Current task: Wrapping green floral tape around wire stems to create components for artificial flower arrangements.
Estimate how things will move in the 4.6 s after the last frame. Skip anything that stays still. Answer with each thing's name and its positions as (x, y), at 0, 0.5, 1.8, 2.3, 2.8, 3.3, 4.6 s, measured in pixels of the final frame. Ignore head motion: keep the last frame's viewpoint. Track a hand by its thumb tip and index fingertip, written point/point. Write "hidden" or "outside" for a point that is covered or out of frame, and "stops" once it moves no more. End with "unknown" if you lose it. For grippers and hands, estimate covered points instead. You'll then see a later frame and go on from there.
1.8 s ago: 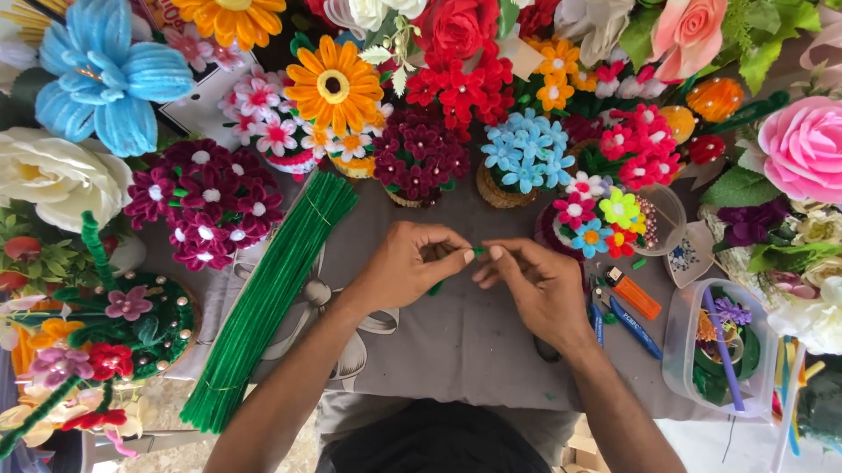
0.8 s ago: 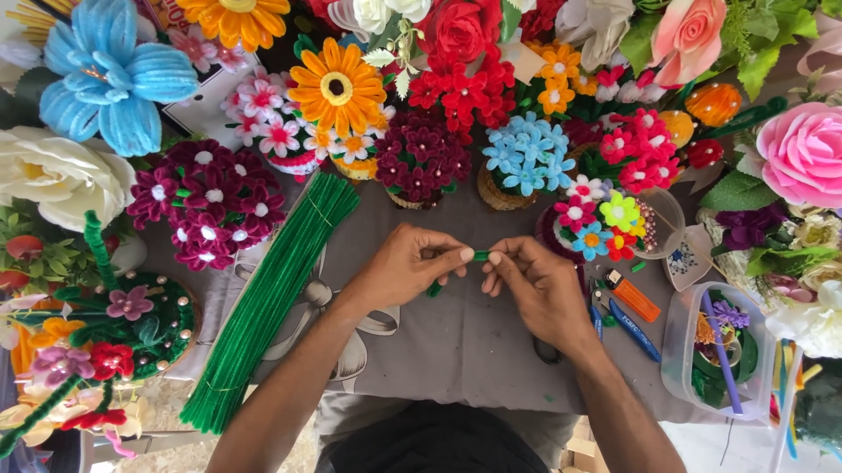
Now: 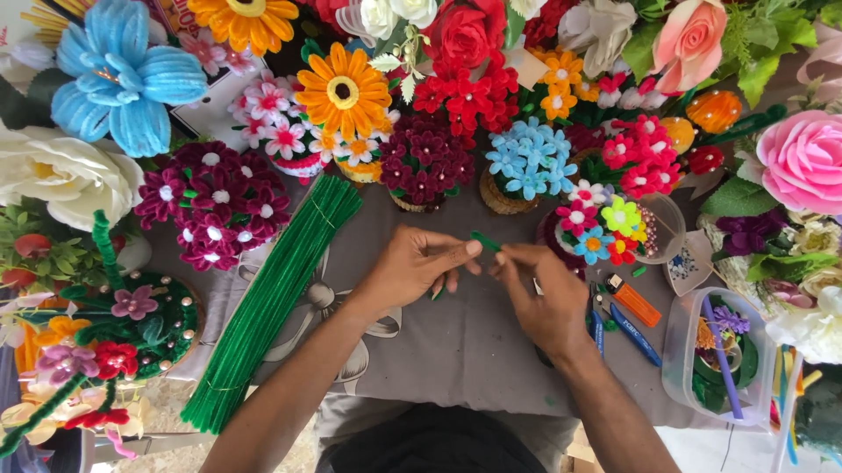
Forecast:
green pipe-cleaner leaf: (485, 243) (474, 246) (481, 259) (479, 261) (486, 259) stops
left hand: (477, 248)/(480, 252) (470, 261)/(475, 257) (475, 270)/(479, 265) (473, 260)/(473, 263) (480, 270)/(482, 260) (483, 264)/(482, 257) (471, 270)/(478, 259)
right hand: (501, 255)/(502, 244) (492, 264)/(494, 242) (492, 262)/(485, 249) (487, 269)/(485, 253) (492, 265)/(489, 256) (492, 260)/(486, 259) (488, 258)/(480, 258)

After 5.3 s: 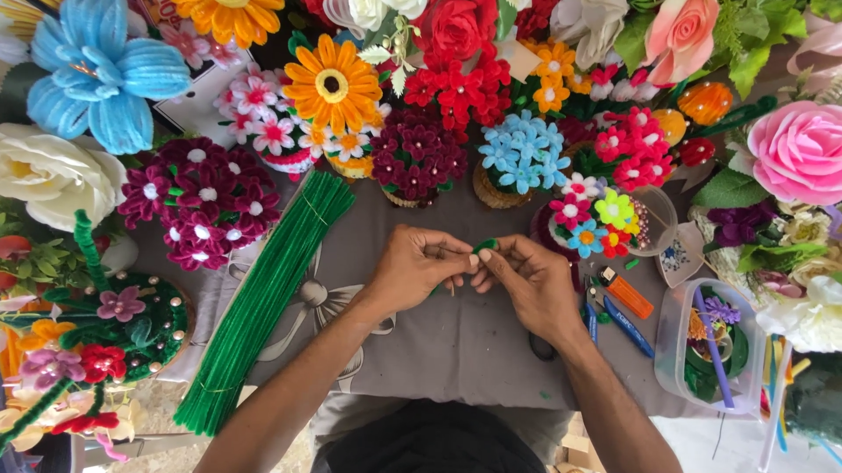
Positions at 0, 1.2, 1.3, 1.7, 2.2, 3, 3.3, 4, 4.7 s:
left hand: (473, 266)/(474, 252) (477, 256)/(478, 256) (474, 247)/(474, 245) (478, 252)/(479, 254) (477, 246)/(479, 257) stops
right hand: (484, 253)/(477, 249) (492, 260)/(483, 246) (497, 250)/(485, 244) (498, 250)/(489, 252) (497, 254)/(491, 243) (487, 264)/(486, 256) (488, 266)/(488, 259) (495, 256)/(497, 244) (500, 256)/(488, 255)

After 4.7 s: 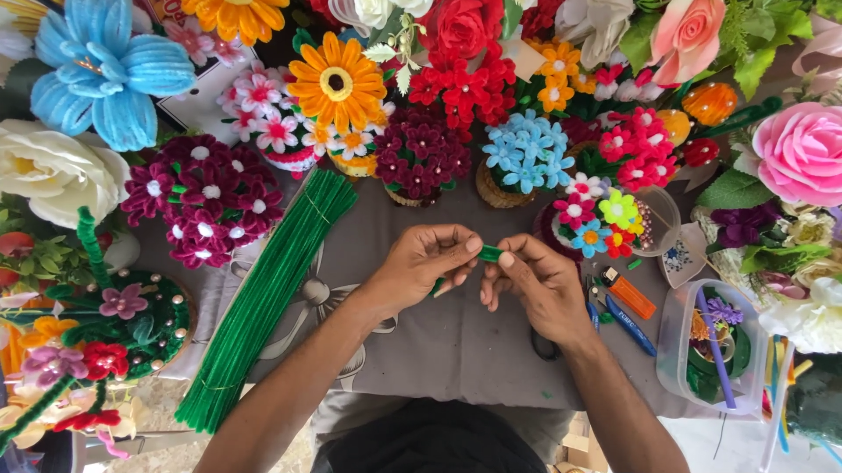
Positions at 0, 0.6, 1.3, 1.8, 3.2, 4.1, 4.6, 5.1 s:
left hand: (475, 246)/(481, 256) (486, 250)/(489, 250) (487, 255)/(490, 256) (494, 259)/(494, 261) (490, 260)/(492, 259) (489, 260)/(491, 256) (479, 250)/(484, 252) (480, 258)/(485, 264)
right hand: (503, 256)/(491, 256) (505, 248)/(495, 248) (503, 254)/(494, 253) (513, 245)/(499, 252) (523, 237)/(499, 253) (514, 243)/(501, 252) (503, 258)/(498, 242) (498, 264)/(498, 250)

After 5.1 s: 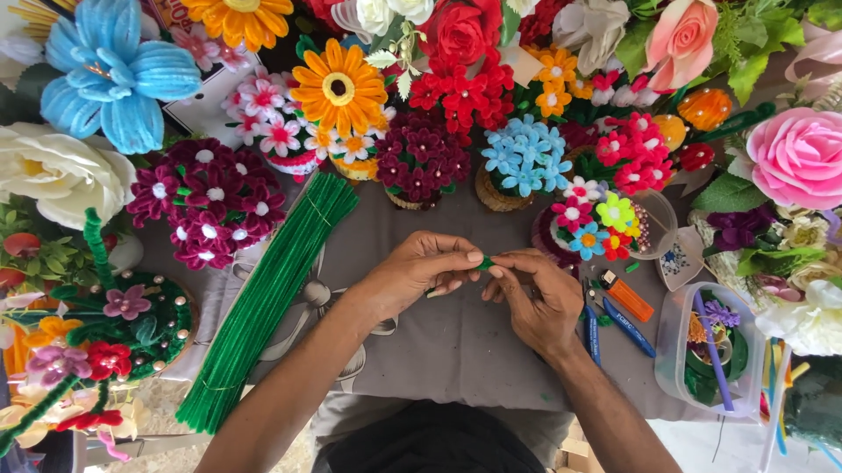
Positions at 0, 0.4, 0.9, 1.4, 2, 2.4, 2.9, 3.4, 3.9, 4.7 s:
green pipe-cleaner leaf: (484, 263) (488, 262) (488, 261) (490, 266) (486, 263) (481, 263) (482, 263) (482, 260) (471, 249) (466, 243)
short green pipe-cleaner piece: hidden hidden hidden hidden hidden hidden hidden hidden (420, 263) (463, 255)
left hand: (479, 259)/(484, 265) (481, 256)/(487, 264) (478, 257)/(480, 261) (479, 263)/(483, 268) (467, 265)/(474, 262) (468, 260)/(468, 265) (469, 264)/(468, 267) (464, 261)/(465, 261) (419, 277)/(418, 265) (460, 276)/(465, 243)
right hand: (497, 265)/(497, 251) (499, 266)/(499, 258) (500, 261)/(489, 263) (502, 260)/(491, 267) (503, 257)/(489, 263) (500, 256)/(486, 261) (501, 255)/(488, 261) (501, 254)/(489, 261) (472, 264)/(467, 249) (478, 273)/(477, 263)

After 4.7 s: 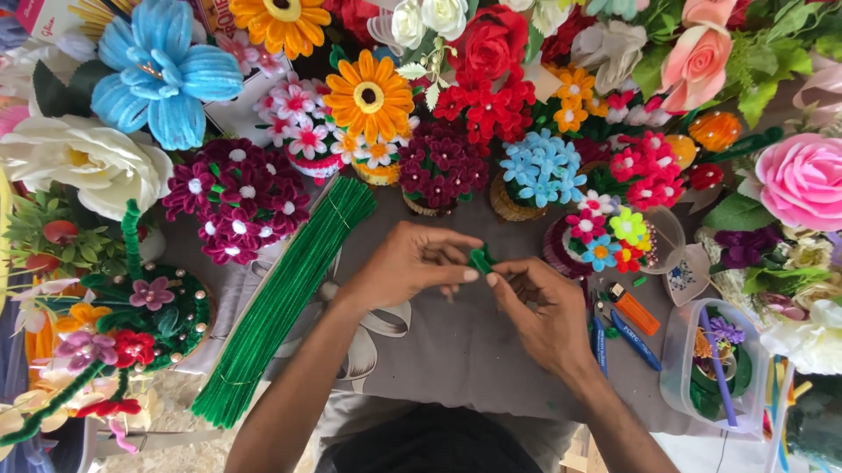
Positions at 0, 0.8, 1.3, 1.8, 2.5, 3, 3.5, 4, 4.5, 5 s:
short green pipe-cleaner piece: (469, 289) (469, 289) (469, 289) (489, 285) (482, 275) (480, 262) (481, 266) (472, 255) (491, 271) (498, 300)
short green pipe-cleaner piece: (479, 261) (482, 268) (486, 268) (498, 265) (493, 265) (486, 272) (483, 270) (474, 259) (491, 272) (496, 292)
left hand: (476, 282)/(482, 251) (483, 280)/(481, 272) (486, 292)/(483, 280) (488, 285)/(484, 273) (484, 283)/(482, 267) (479, 264)/(477, 247) (481, 260)/(477, 248) (469, 240)/(461, 236) (475, 264)/(480, 233) (486, 287)/(482, 298)
right hand: (493, 280)/(492, 270) (496, 281)/(495, 267) (495, 273)/(493, 266) (505, 269)/(497, 271) (502, 272)/(498, 265) (496, 277)/(489, 268) (485, 279)/(481, 259) (484, 278)/(482, 269) (506, 276)/(501, 272) (504, 294)/(498, 285)

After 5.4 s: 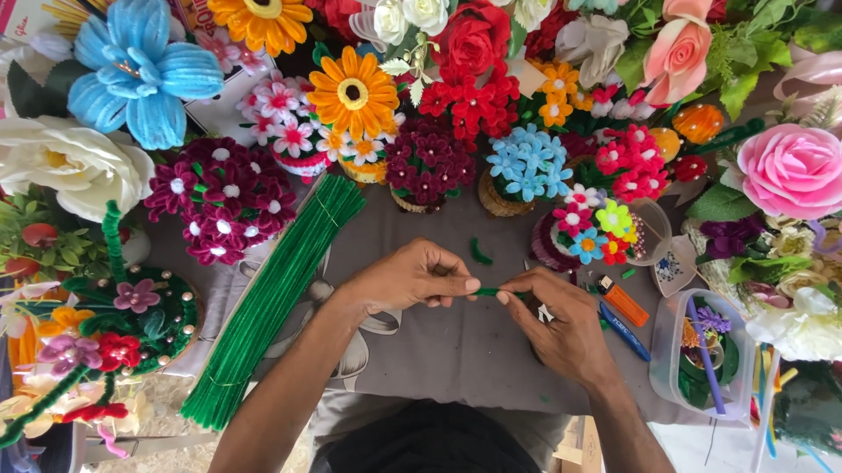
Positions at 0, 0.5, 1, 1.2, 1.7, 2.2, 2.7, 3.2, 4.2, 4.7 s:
left hand: (477, 290)/(474, 295) (487, 289)/(491, 287) (484, 282)/(484, 294) (485, 285)/(479, 301) (478, 287)/(468, 306) (479, 284)/(473, 303) (484, 290)/(473, 306) (484, 291)/(472, 306) (483, 290)/(478, 299) (471, 282)/(469, 292)
right hand: (499, 288)/(499, 281) (495, 290)/(494, 282) (499, 280)/(495, 288) (505, 281)/(511, 304) (509, 302)/(503, 289) (498, 296)/(492, 289) (487, 295)/(483, 289) (492, 298)/(487, 295) (497, 293)/(492, 285) (496, 293)/(491, 280)

